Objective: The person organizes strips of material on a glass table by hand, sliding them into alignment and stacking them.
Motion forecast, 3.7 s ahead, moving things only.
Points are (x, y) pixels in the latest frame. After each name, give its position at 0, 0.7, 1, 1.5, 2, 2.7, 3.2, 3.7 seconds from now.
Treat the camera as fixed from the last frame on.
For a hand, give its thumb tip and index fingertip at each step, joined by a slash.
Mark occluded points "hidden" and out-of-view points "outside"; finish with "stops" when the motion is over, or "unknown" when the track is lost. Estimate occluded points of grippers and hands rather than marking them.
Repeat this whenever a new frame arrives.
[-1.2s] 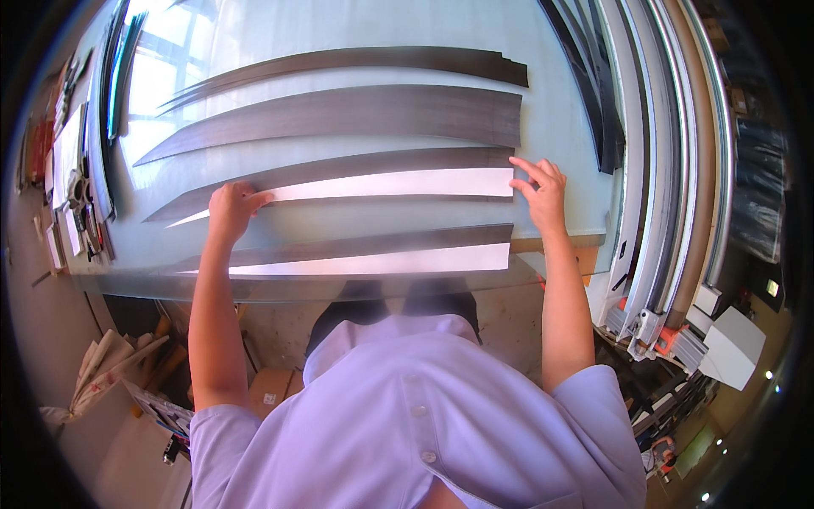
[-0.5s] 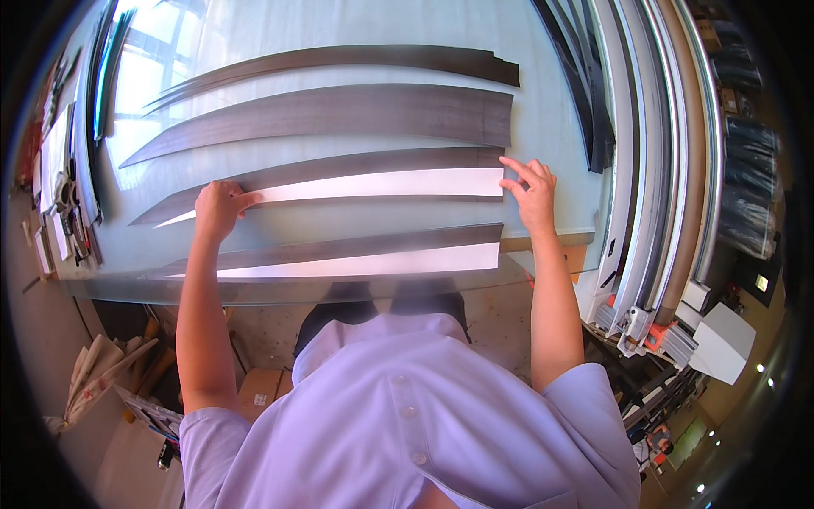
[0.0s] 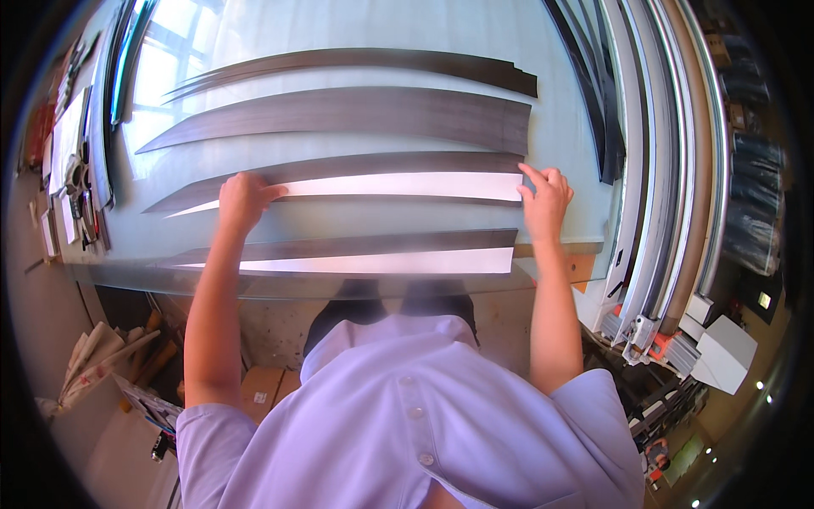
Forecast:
stacked white and dark tapered strips: (362, 179) (394, 180) (392, 179) (347, 183) (327, 188) (349, 164) (347, 160) (332, 186)
left hand: (281, 188)/(266, 202) (324, 187)/(302, 197) (311, 188)/(284, 195) (212, 200)/(191, 203) (206, 208)/(191, 205) (221, 183)/(207, 181) (346, 195)/(333, 149) (325, 210)/(311, 180)
right hand: (519, 185)/(522, 164) (450, 152)/(476, 109) (504, 148)/(535, 118) (514, 150)/(541, 120) (530, 157)/(552, 128) (558, 139)/(581, 123) (488, 200)/(483, 155) (483, 209)/(478, 157)

